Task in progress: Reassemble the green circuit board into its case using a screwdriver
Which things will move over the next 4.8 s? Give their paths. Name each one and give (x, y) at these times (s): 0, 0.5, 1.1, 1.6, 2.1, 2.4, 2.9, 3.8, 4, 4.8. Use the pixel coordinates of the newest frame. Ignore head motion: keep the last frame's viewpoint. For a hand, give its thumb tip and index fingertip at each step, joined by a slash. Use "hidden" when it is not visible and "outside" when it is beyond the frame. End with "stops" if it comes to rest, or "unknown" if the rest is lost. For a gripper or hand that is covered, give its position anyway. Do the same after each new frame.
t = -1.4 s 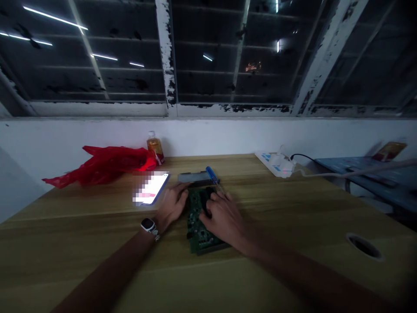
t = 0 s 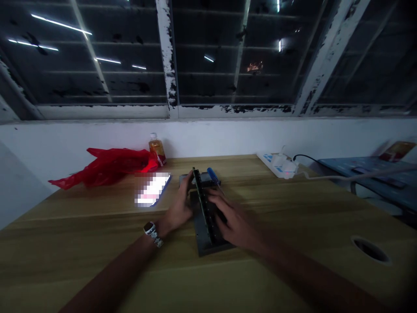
green circuit board: (204, 205) (209, 201) (204, 198) (206, 205) (208, 201) (213, 197) (202, 200) (200, 201) (197, 205) (203, 209)
left hand: (198, 203)/(193, 171) (193, 202)/(189, 168) (191, 202)/(179, 167) (195, 203)/(185, 173) (193, 196)/(199, 194) (198, 200)/(201, 190) (198, 203)/(202, 196) (199, 204)/(196, 191) (194, 201)/(194, 196) (194, 195)/(191, 197)
right hand: (216, 214)/(201, 197) (218, 198)/(217, 203) (219, 200)/(221, 207) (217, 204)/(219, 199) (220, 199)/(226, 194) (221, 199)/(223, 192) (204, 238)/(207, 194) (230, 208)/(213, 201) (230, 208)/(214, 203) (214, 208)/(214, 195)

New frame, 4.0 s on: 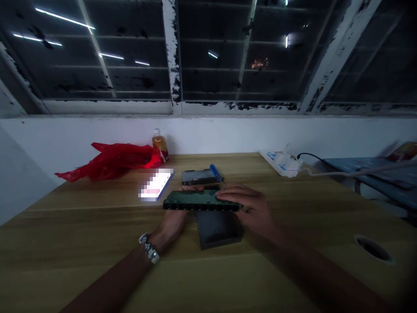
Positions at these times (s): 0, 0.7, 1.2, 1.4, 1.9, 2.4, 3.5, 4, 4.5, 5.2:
green circuit board: (199, 201) (205, 205) (217, 202) (222, 201) (220, 210) (204, 203) (209, 200) (210, 198) (222, 203) (212, 202)
left hand: (197, 197)/(196, 192) (196, 190)/(193, 193) (192, 188)/(199, 181) (198, 192)/(203, 183) (211, 218)/(208, 188) (203, 205)/(194, 171) (193, 199)/(183, 164) (203, 196)/(198, 181) (211, 199)/(204, 184) (200, 191)/(207, 189)
right hand: (232, 204)/(217, 199) (216, 204)/(216, 191) unknown

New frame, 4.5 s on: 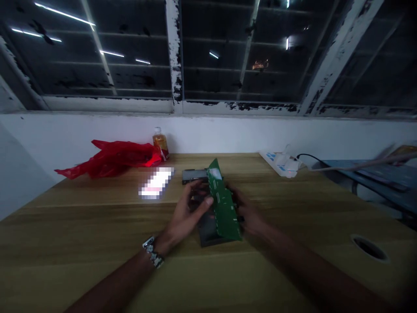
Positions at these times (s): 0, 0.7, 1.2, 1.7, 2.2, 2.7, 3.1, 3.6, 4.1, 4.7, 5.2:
green circuit board: (222, 202) (212, 200) (199, 203) (217, 195) (201, 205) (208, 196) (213, 189) (202, 201) (205, 197) (207, 190) (211, 196)
left hand: (210, 198)/(204, 183) (200, 190)/(206, 188) (191, 182)/(206, 183) (195, 185)/(204, 181) (196, 185)/(208, 187) (211, 200)/(209, 179) (209, 215)/(213, 189) (195, 208)/(192, 171) (192, 200)/(187, 164) (193, 197)/(182, 160) (203, 196)/(195, 174)

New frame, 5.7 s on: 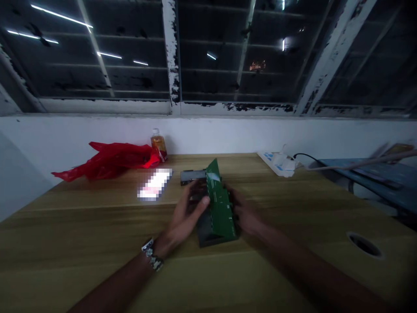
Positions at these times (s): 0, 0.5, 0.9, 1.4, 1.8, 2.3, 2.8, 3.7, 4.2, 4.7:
green circuit board: (220, 201) (214, 197) (202, 196) (193, 198) (210, 197) (197, 207) (203, 196) (198, 204) (207, 202) (205, 190)
left hand: (207, 198)/(201, 180) (193, 186)/(200, 185) (192, 186)/(202, 185) (184, 180)/(200, 183) (188, 182)/(201, 181) (195, 186)/(205, 189) (206, 195)/(206, 181) (199, 212)/(193, 174) (194, 204)/(186, 168) (193, 197)/(183, 165)

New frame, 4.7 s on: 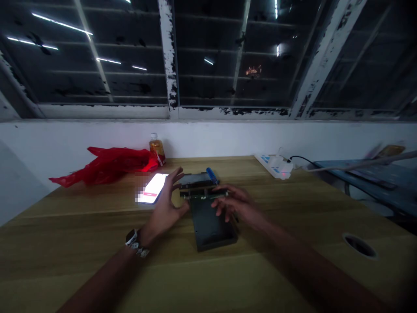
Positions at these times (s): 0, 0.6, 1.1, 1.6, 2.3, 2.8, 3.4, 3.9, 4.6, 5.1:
green circuit board: (203, 193) (211, 205) (220, 206) (206, 197) (208, 198) (192, 202) (213, 197) (196, 202) (206, 204) (195, 208)
left hand: (191, 201)/(181, 169) (207, 205)/(197, 183) (202, 202)/(197, 182) (185, 188)/(193, 182) (195, 197)/(200, 188) (184, 187)/(202, 188) (191, 190)/(198, 185) (191, 190)/(200, 188) (205, 222)/(207, 192) (199, 216)/(194, 181)
right hand: (219, 195)/(215, 193) (209, 206)/(212, 199) (220, 206)/(213, 198) (215, 196)/(225, 188) (210, 208)/(211, 181) (208, 202)/(206, 192) (217, 193)/(221, 196) (207, 204)/(205, 201) (213, 207)/(203, 199) (207, 211)/(194, 198)

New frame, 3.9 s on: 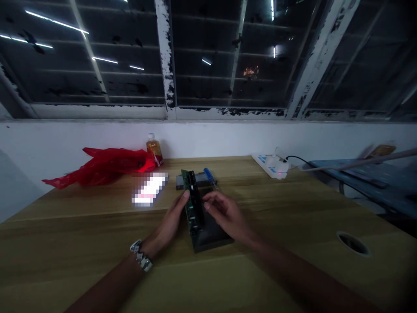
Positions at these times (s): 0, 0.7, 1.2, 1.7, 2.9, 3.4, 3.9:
green circuit board: (193, 203) (204, 205) (192, 209) (201, 205) (205, 204) (212, 205) (208, 201)
left hand: (189, 191)/(198, 188) (202, 223)/(204, 193) (197, 216)/(192, 181) (187, 206)/(182, 172) (196, 199)/(189, 179) (203, 202)/(197, 186) (188, 191)/(195, 188)
right hand: (204, 205)/(203, 202) (210, 208)/(201, 200) (204, 212)/(191, 199) (211, 196)/(214, 202) (207, 208)/(211, 202) (210, 205)/(210, 197) (213, 196)/(220, 188)

